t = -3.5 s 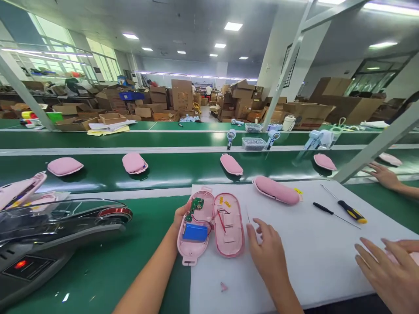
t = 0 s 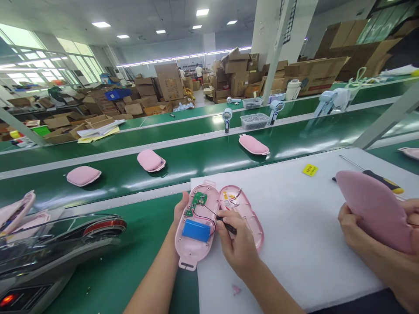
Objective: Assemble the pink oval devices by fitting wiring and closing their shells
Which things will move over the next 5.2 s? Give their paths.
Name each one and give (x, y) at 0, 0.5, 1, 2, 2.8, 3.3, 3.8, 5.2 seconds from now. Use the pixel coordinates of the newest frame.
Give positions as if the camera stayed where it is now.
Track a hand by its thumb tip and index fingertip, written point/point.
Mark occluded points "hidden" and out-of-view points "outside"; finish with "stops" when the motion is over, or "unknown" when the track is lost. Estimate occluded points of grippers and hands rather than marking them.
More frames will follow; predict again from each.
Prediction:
pink oval device: (211, 223) (211, 224) (212, 224) (211, 228) (214, 227) (218, 225) (219, 228) (219, 232)
small black screwdriver: (223, 222) (221, 224) (273, 222) (280, 216) stops
left hand: (190, 191)/(218, 198) (191, 192)/(220, 196) (188, 193)/(221, 201) (189, 195)/(218, 201) (196, 194)/(221, 195) (196, 194)/(223, 199) (199, 193)/(222, 199) (197, 193)/(216, 207)
right hand: (223, 225)/(220, 223) (221, 226)/(220, 224) (264, 230)/(266, 227) (213, 209)/(209, 211) (213, 199)/(212, 199) (220, 191)/(223, 199) (210, 205)/(215, 211) (207, 201)/(210, 203)

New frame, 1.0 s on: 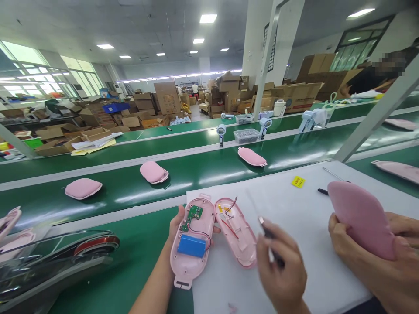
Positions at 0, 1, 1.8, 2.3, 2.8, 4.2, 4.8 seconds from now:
pink oval device: (208, 237) (206, 242) (210, 240) (214, 238) (215, 241) (215, 246) (219, 243)
small black screwdriver: (267, 234) (275, 228) stops
left hand: (185, 206)/(216, 214) (186, 208)/(214, 214) (193, 207)/(216, 208) (192, 206)/(219, 211) (195, 206)/(217, 212) (194, 206)/(212, 219) (197, 208)/(216, 208)
right hand: (257, 241)/(258, 238) (209, 222)/(205, 224) (209, 211)/(208, 212) (215, 204)/(218, 211) (206, 218)/(210, 224) (203, 214)/(206, 215) (207, 219)/(210, 226)

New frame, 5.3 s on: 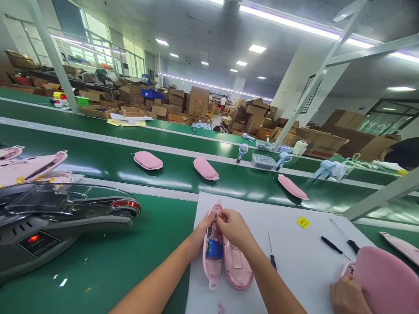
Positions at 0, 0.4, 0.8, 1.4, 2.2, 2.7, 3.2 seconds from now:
pink oval device: (224, 248) (222, 246) (225, 241) (219, 242) (213, 249) (216, 253) (217, 253)
left hand: (216, 210)/(227, 212) (222, 227)/(222, 214) (214, 228)/(219, 204) (219, 224)/(225, 222) (212, 235)/(205, 205) (208, 231)/(220, 212) (209, 234)/(219, 214)
right hand: (219, 220)/(219, 226) (240, 249)/(247, 232) (241, 244)/(244, 228) (233, 250)/(232, 233) (228, 251)/(224, 231) (229, 252)/(223, 230) (227, 253)/(221, 234)

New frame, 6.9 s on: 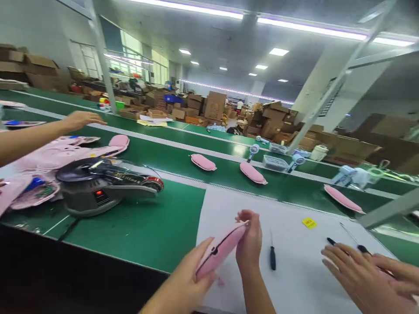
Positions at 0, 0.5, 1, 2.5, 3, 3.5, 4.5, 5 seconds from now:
pink oval device: (221, 249) (212, 246) (216, 248) hidden (173, 274) (186, 293) (217, 256) (220, 258)
left hand: (209, 274)/(215, 238) (203, 244)/(206, 231) (207, 245)/(213, 231) unknown

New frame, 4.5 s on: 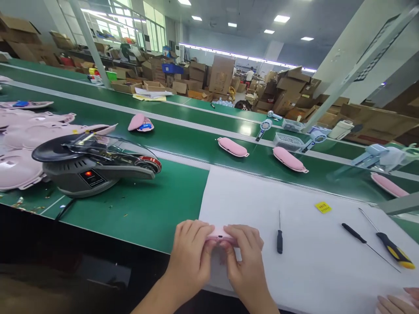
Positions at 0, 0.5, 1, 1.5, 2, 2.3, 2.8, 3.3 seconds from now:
pink oval device: (219, 237) (223, 239) (219, 179) (217, 150) stops
pink oval device: (233, 147) (233, 147) (233, 147) (227, 129) (197, 143) (208, 148) (220, 163) (224, 165)
left hand: (210, 239)/(217, 234) (211, 239)/(216, 231) (221, 178)/(226, 177) (216, 185)/(221, 188) (203, 168)/(210, 161) (200, 166)/(213, 168) (200, 161)/(215, 169) (194, 163)/(214, 168)
right hand: (229, 241)/(223, 233) (237, 250)/(233, 235) unknown

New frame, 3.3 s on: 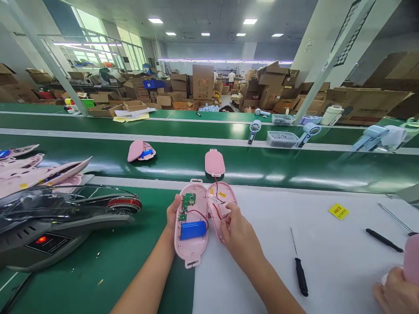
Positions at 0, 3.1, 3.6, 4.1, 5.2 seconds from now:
pink oval device: (204, 222) hidden (204, 205) (198, 223) (213, 231)

